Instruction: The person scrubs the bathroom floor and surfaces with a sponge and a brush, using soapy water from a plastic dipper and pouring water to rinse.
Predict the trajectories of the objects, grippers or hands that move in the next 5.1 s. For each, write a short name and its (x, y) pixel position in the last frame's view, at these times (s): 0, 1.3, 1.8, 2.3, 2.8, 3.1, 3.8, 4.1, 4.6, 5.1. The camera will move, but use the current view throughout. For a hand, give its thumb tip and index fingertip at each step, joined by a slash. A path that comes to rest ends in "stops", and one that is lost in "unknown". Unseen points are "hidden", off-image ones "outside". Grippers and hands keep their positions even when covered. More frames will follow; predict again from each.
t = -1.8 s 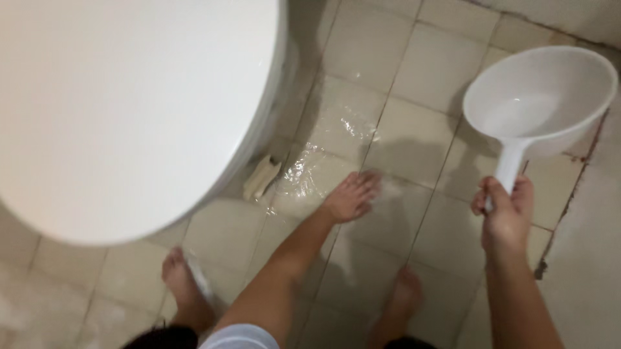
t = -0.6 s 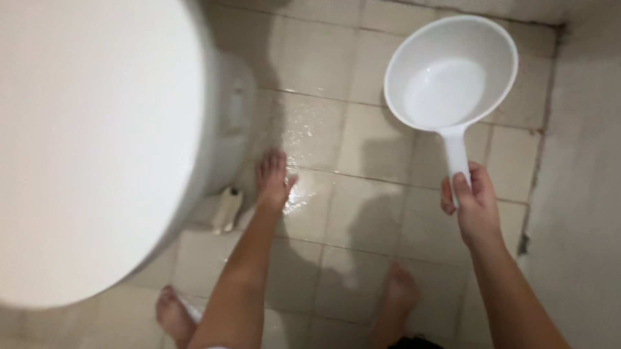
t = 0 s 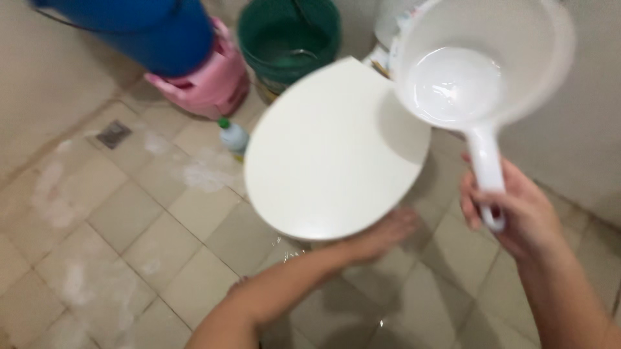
white plastic dipper: (481, 73) (287, 31) (252, 19) outside outside outside outside outside outside outside
left hand: (395, 236)/(414, 221) (279, 129)/(256, 102) (287, 126)/(262, 101) (348, 137)/(322, 109) (492, 193)/(495, 164) (494, 226)/(493, 211) (553, 241)/(547, 220) (494, 245)/(487, 229) (575, 265)/(574, 242) (527, 273)/(518, 250)
right hand: (477, 192)/(466, 156) (296, 62)/(301, 57) (284, 33)/(281, 39) (503, 23)/(468, 18) outside outside outside outside outside outside

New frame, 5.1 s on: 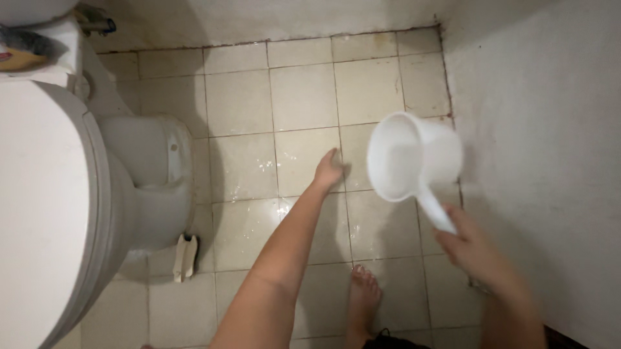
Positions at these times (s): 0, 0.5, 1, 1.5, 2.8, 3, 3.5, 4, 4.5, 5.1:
white plastic dipper: (414, 158) (524, 52) (354, 100) (90, 103) outside outside outside outside outside outside
left hand: (348, 164)/(336, 146) (388, 117)/(382, 92) (298, 161)/(286, 140) (54, 120)/(10, 77) outside outside outside outside outside outside
right hand: (434, 228)/(434, 217) (456, 185)/(473, 152) (385, 208)/(385, 178) (231, 244)/(213, 205) outside outside outside outside outside outside

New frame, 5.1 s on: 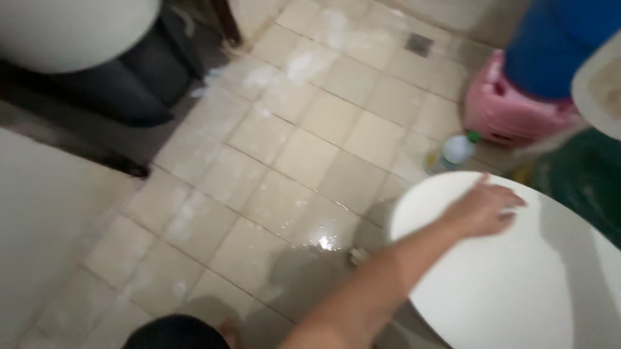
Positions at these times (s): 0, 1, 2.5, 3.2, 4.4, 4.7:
white plastic dipper: (600, 89) (302, 196) outside (153, 309) outside outside
left hand: (509, 217)/(521, 208) (134, 271)/(130, 253) outside (135, 329)/(132, 321) outside outside
right hand: (574, 170)/(574, 173) (367, 266)/(350, 268) outside outside outside outside

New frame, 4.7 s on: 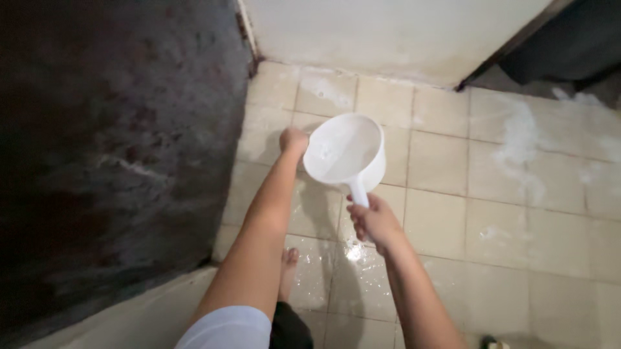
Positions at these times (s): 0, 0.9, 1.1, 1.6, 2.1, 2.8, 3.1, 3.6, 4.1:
white plastic dipper: (345, 155) (380, 125) (396, 137) (395, 158) (440, 169) (442, 197) stops
cream scrub brush: (495, 343) (495, 343) (495, 343) (495, 343) (495, 343) outside outside (359, 256) (322, 197)
left hand: (304, 134)/(300, 137) (327, 123)/(325, 123) (338, 126)/(335, 125) (333, 144)/(329, 134) (333, 167)/(327, 145) (296, 223)/(299, 193) (293, 224)/(300, 196) (279, 220)/(275, 189) (270, 244)/(272, 192)
right hand: (353, 207)/(350, 200) (378, 179)/(380, 161) (395, 182)/(394, 169) (381, 202)/(387, 185) (425, 211)/(425, 199) (482, 309)/(493, 310) outside (347, 269)/(355, 264) (321, 213)/(325, 193)

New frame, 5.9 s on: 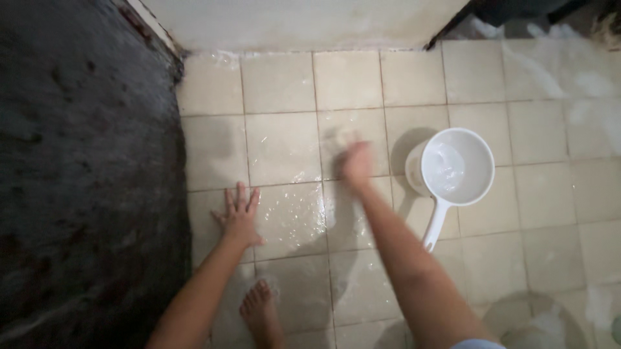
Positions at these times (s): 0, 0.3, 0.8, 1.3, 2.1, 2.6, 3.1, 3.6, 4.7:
cream scrub brush: (346, 145) (313, 157) (352, 104) (359, 83) (353, 88) (354, 80) (315, 60) (344, 48) (232, 21)
left hand: (265, 244)/(257, 187) (276, 218)/(267, 169) (292, 179)/(261, 127) (282, 179)/(266, 120) (282, 175)/(270, 114) (287, 168)/(271, 110) (272, 156)/(266, 129) (270, 152)/(264, 125) (265, 148)/(260, 121)
right hand: (339, 159)/(346, 146) (328, 166)/(327, 145) (350, 119)/(363, 102) (357, 98)/(366, 74) (358, 109)/(366, 81) (360, 101)/(367, 72) (325, 77)/(329, 52) (350, 64)/(347, 46) (264, 42)/(260, 27)

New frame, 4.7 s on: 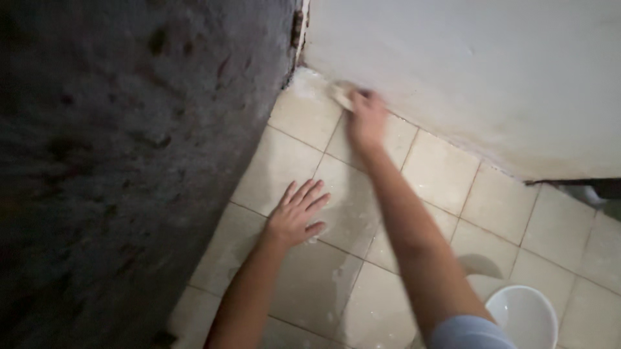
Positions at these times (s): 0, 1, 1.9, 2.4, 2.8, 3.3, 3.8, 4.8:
cream scrub brush: (343, 95) (328, 102) (306, 87) (311, 92) (296, 102) (308, 101) (426, 128) (328, 122)
left hand: (325, 226)/(327, 194) (324, 226)/(329, 194) (328, 217)/(332, 185) (327, 219)/(330, 187) (324, 214)/(327, 183) (323, 214)/(324, 182) (330, 210)/(333, 179) (333, 213)/(334, 181)
right hand: (356, 111)/(358, 96) (327, 125)/(331, 99) (303, 111)/(311, 81) (309, 113)/(319, 84) (294, 118)/(304, 90) (303, 117)/(312, 90) (418, 140)/(429, 120) (337, 142)/(347, 116)

